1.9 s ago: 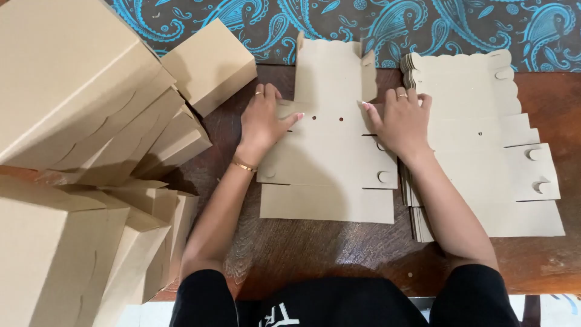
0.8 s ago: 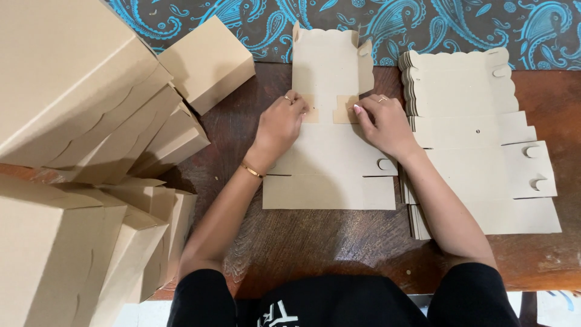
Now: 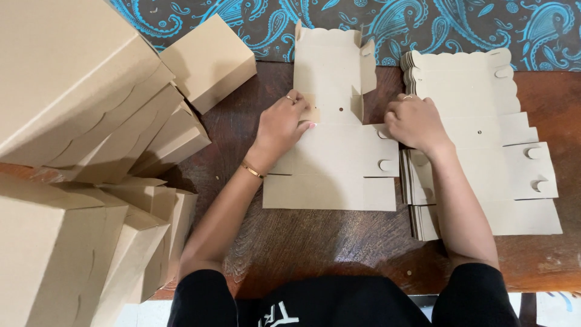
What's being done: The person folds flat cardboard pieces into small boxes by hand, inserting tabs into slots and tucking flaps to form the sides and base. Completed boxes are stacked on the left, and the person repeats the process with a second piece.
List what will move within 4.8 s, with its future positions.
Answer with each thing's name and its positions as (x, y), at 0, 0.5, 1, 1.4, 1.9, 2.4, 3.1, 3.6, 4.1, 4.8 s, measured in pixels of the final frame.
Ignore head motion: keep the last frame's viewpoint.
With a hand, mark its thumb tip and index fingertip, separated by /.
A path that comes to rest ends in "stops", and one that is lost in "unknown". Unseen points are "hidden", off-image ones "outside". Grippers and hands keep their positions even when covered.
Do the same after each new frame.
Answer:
left hand: (309, 124)/(306, 111) (312, 118)/(306, 112) (281, 140)/(270, 121) (286, 114)/(280, 91) (315, 123)/(320, 90) (326, 135)/(311, 104) (325, 153)/(308, 125) (319, 153)/(306, 136) (322, 156)/(308, 146) (323, 156)/(308, 146)
right hand: (390, 113)/(391, 122) (358, 132)/(349, 137) (359, 133)/(349, 138) (358, 131)/(352, 135) (359, 133)/(353, 137) (357, 133)/(352, 137) (357, 135)/(352, 137) (354, 144)/(352, 138) (349, 148)/(354, 143) (344, 150)/(351, 141)

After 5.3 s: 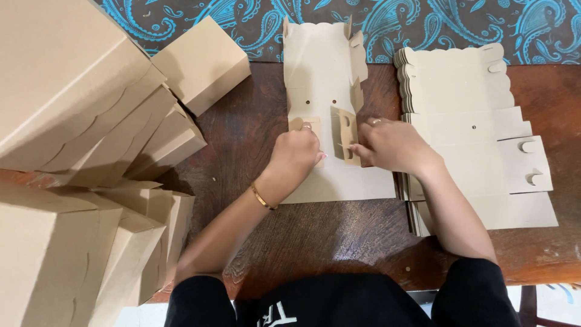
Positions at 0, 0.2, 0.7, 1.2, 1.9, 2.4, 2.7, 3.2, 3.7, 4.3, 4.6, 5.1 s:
left hand: (320, 155)/(304, 146) (319, 155)/(305, 147) (304, 143)/(304, 146) (306, 164)/(285, 137) (310, 166)/(312, 161) (305, 196)/(305, 169) (306, 195)/(305, 168) (305, 193)/(309, 148) (305, 193)/(309, 148) (329, 102)/(322, 73) (308, 54)/(278, 37) (294, 30)/(287, 3)
right hand: (356, 145)/(368, 142) (358, 152)/(377, 165) (348, 184)/(344, 180) (341, 195)/(343, 161) (342, 198)/(344, 161) (342, 200)/(342, 157) (338, 202)/(342, 155) (337, 204)/(341, 156) (335, 205)/(342, 156) (371, 95)/(381, 85) (362, 44)/(377, 42) (364, 34)/(365, 11)

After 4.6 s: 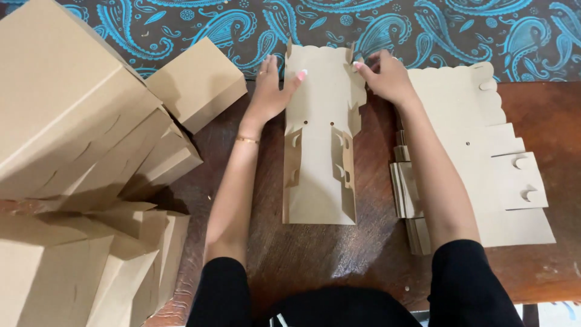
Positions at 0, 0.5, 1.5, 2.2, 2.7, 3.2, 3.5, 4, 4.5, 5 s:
scalloped cardboard box blank with two holes: (320, 134) (317, 126) (318, 134) (322, 133) (313, 128) (312, 130) (320, 131) (340, 114) (335, 124) (341, 136)
left hand: (303, 74)/(274, 56) (289, 53)/(282, 27) (326, 62)/(330, 35) (339, 65)/(340, 51) (335, 65)/(336, 68) (335, 71)/(330, 71) (349, 73)/(351, 56) (271, 36)/(269, 37) (294, 43)/(297, 38) (321, 58)/(318, 62)
right hand: (356, 64)/(370, 61) (357, 55)/(358, 34) (356, 55)/(374, 72) (360, 56)/(374, 76) (349, 71)/(360, 74) (336, 73)/(342, 43) (351, 65)/(359, 36) (433, 25)/(440, 44) (410, 30)/(411, 26) (358, 66)/(343, 69)

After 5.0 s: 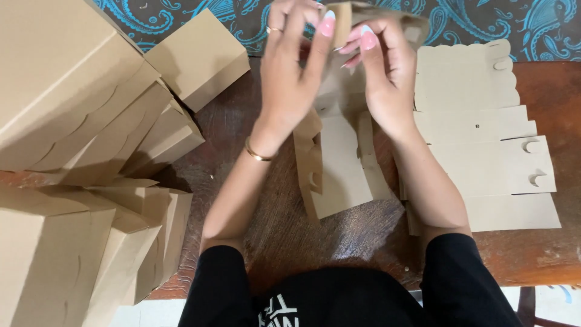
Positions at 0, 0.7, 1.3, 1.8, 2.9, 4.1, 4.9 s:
scalloped cardboard box blank with two holes: (345, 109) (348, 118) (348, 122) (348, 123) (343, 123) (311, 83) (312, 91)
left hand: (326, 24)/(323, 30) (342, 42)/(325, 59) (358, 53)/(336, 57) (351, 44)/(322, 47) (342, 48)/(313, 52) (239, 15)/outside (271, 7)/outside
right hand: (366, 33)/(350, 39) (353, 45)/(350, 63) (368, 48)/(364, 61) (354, 42)/(354, 57) (337, 59)/(345, 61) (327, 101)/(361, 58) (369, 88)/(359, 64)

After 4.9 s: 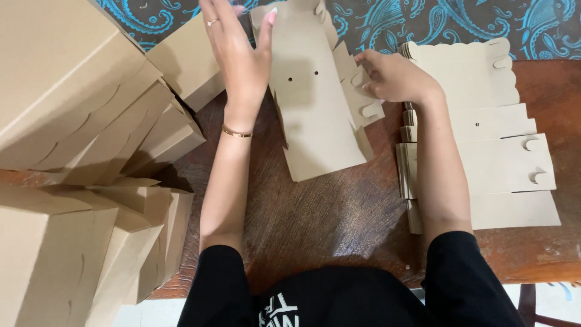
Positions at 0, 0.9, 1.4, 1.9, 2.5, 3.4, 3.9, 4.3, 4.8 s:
scalloped cardboard box blank with two holes: (311, 91) (305, 101) (305, 88) (294, 71) (287, 67) (342, 53) (329, 51) (356, 56) (367, 58)
left hand: (271, 7)/outside (318, 86)/(317, 52) (324, 64)/(325, 40) (334, 65)/(333, 44) (325, 66)/(333, 40) (274, 20)/outside (316, 44)/(277, 15) (355, 85)/(338, 15) (341, 105)/(355, 33)
right hand: (369, 87)/(358, 63) (354, 84)/(357, 89) (354, 42)/(363, 55) (356, 37)/(362, 54) (337, 43)/(341, 53) (384, 23)/(375, 31) (414, 12)/(412, 26) (359, 25)/(360, 37) (396, 14)/(407, 46)

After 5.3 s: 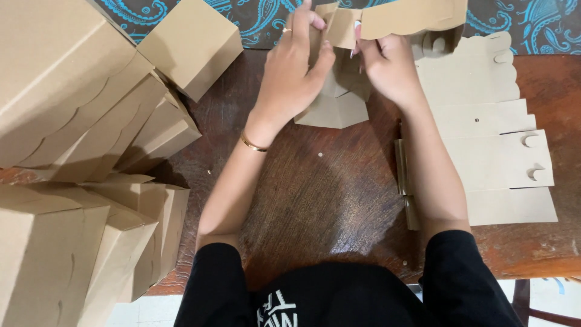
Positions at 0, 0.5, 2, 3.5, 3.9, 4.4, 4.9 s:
scalloped cardboard box blank with two holes: (363, 55) (360, 63) (381, 63) (325, 77) stops
left hand: (326, 45)/(321, 30) (317, 39)/(300, 55) (334, 44)/(320, 64) (283, 73)/(281, 81) (282, 74)/(279, 79) stops
right hand: (361, 36)/(356, 58) (344, 55)/(336, 71) (337, 44)/(339, 64) (329, 47)/(329, 47) (475, 188)/(408, 238) (504, 225)/(430, 278) (526, 230)/(438, 275)

